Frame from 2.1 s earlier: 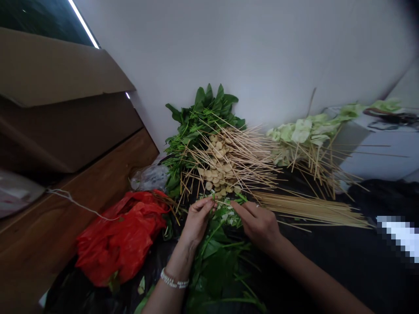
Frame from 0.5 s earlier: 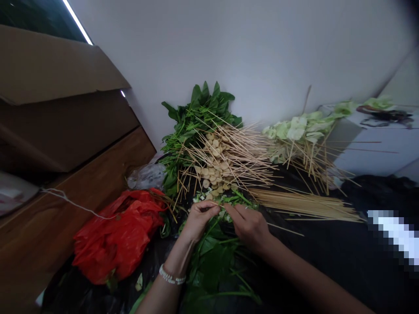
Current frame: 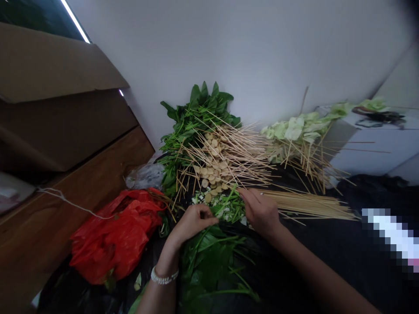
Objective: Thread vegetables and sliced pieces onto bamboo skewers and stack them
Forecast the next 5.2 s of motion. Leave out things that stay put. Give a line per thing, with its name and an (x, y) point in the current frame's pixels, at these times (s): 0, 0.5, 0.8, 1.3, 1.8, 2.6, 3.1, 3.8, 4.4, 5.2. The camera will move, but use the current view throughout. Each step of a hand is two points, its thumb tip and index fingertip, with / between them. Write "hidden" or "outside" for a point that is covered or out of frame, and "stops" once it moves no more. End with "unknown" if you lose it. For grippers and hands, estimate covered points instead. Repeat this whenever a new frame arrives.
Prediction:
bamboo skewer with leafy greens: (232, 192) (227, 196) (221, 202) (222, 202) (221, 203) (225, 198) (222, 202) (222, 202) (222, 206) (238, 191)
green leaf with stem: (204, 234) (187, 243) (188, 245) (190, 246) (192, 245) (192, 245) (191, 243) (194, 242) (196, 244) hidden
left hand: (219, 220)/(213, 222) (211, 203)/(211, 198) (210, 200)/(209, 197) (210, 200)/(209, 198) (212, 203)/(211, 201) (210, 200)/(209, 195) (210, 201)/(209, 193) (211, 199)/(209, 193) (218, 204)/(214, 189) (232, 235)/(234, 233)
right hand: (245, 197)/(237, 191) (241, 203)/(231, 196) (236, 209)/(226, 202) (237, 208)/(226, 202) (235, 210)/(224, 204) (237, 206)/(228, 200) (235, 208)/(226, 202) (236, 209)/(226, 203) (234, 210)/(225, 205) (251, 188)/(246, 186)

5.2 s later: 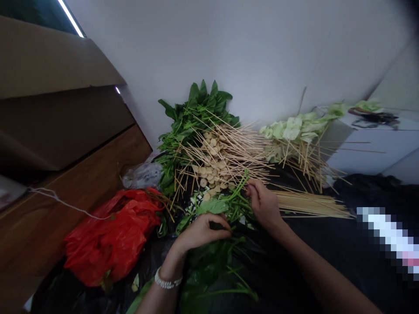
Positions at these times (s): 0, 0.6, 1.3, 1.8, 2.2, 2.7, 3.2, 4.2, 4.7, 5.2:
bamboo skewer with leafy greens: (237, 190) (227, 198) (220, 204) (220, 204) (220, 205) (219, 206) (233, 189) (246, 176) stops
green leaf with stem: (216, 249) (198, 222) (200, 222) (200, 222) (201, 222) (203, 223) hidden hidden hidden hidden
left hand: (231, 234)/(233, 232) (207, 198)/(208, 194) (208, 201)/(206, 196) (209, 201)/(206, 197) (209, 202)/(206, 198) (212, 204)/(209, 201) (186, 189)/(190, 188) (169, 177)/(174, 176) (233, 222)/(239, 223) (235, 245)/(233, 246)
right hand: (250, 187)/(245, 185) (239, 200)/(232, 196) (236, 209)/(224, 203) (235, 209)/(224, 204) (234, 210)/(224, 204) (233, 212)/(223, 206) (251, 191)/(244, 188) (264, 180)/(260, 178) (261, 182)/(256, 180) (260, 182)/(255, 180)

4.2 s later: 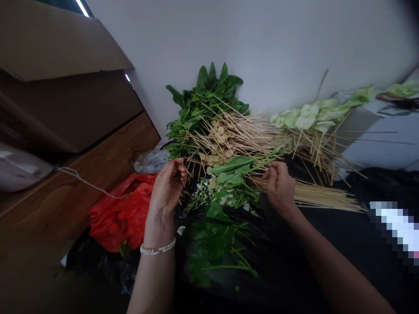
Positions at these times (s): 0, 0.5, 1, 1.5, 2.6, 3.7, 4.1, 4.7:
bamboo skewer with leafy greens: (252, 164) (249, 166) (251, 164) (263, 163) (224, 191) (223, 191) (223, 191) (232, 159)
green leaf with stem: hidden hidden (220, 232) (204, 189) (206, 198) (208, 203) (208, 205) hidden
left hand: (176, 160)/(182, 160) (237, 203)/(243, 205) (237, 227)/(235, 229) (209, 173)/(208, 171) (214, 184)/(213, 180) (216, 187)/(214, 184) (220, 191)/(220, 183) (210, 179)/(198, 164)
right hand: (270, 168)/(266, 166) (267, 170)/(263, 168) (266, 170)/(261, 168) (282, 163)/(276, 163) (234, 194)/(227, 192) (234, 197)/(224, 193) (234, 196)/(225, 192) (251, 178)/(247, 178)

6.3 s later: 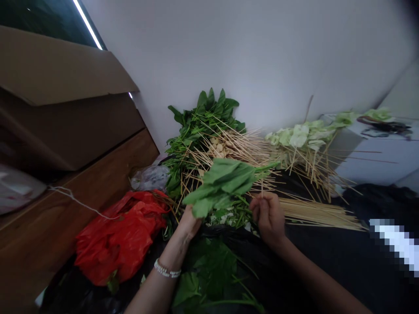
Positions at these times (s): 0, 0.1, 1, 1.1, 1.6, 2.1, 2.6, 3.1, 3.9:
bamboo skewer with leafy greens: (242, 177) (231, 196) (211, 203) (212, 203) (212, 205) (212, 205) (212, 203) (213, 205) (220, 192)
green leaf with stem: hidden hidden hidden (192, 217) (195, 220) (196, 222) (198, 224) (200, 223) hidden
right hand: (260, 199)/(255, 201) (252, 205)/(247, 207) (240, 215)/(229, 210) (240, 215)/(229, 209) (241, 216)/(229, 211) (240, 216)/(229, 212) (239, 216)/(228, 212) (238, 217)/(228, 213) (245, 205)/(239, 205)

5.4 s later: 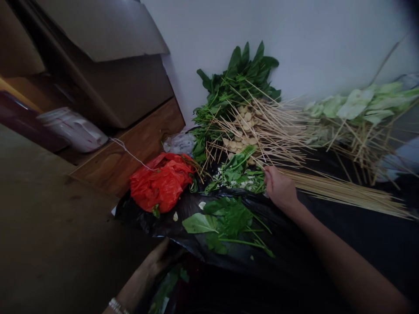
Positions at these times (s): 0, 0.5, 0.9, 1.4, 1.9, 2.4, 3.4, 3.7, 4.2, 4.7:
bamboo skewer with leafy greens: (244, 160) (243, 160) (246, 159) (256, 151) (260, 149) (233, 169) (232, 170) (232, 170) (232, 169) (226, 163)
green leaf with stem: (232, 241) (232, 241) (232, 241) (245, 236) (213, 174) (213, 172) (216, 181) (216, 182) (217, 182) hidden
black plastic bag: (232, 257) (243, 247) (269, 224) stops
right hand: (266, 172)/(263, 172) (264, 173)/(260, 173) (265, 173)/(260, 173) (273, 168)/(268, 166) (278, 167)/(272, 164) (259, 179)/(253, 180) (255, 183)/(247, 180) (254, 182)/(247, 180) (255, 182)/(246, 179) (256, 178)/(250, 178)

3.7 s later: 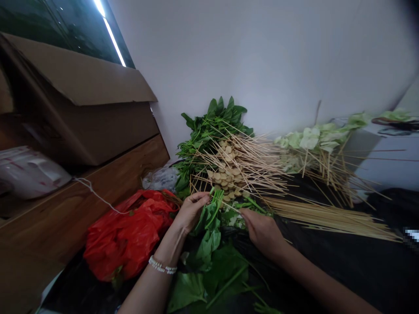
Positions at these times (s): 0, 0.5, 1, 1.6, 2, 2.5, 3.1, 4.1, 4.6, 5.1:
bamboo skewer with leafy greens: (217, 207) (217, 205) (210, 200) (209, 168) (281, 81) (240, 60) hidden (226, 110) stops
left hand: (211, 198)/(210, 194) (214, 200)/(212, 198) (217, 203)/(218, 195) (202, 198)/(208, 184) (228, 214)/(229, 204) (228, 219)/(231, 210) (226, 218)/(229, 211) (217, 199)/(217, 193) (184, 177)/(193, 178) (154, 218)/(150, 210)
right hand: (245, 218)/(237, 216) (246, 218)/(236, 216) (246, 213)/(240, 213) (263, 186)/(256, 189) (275, 139)/(276, 136) (242, 115)/(238, 113) unknown

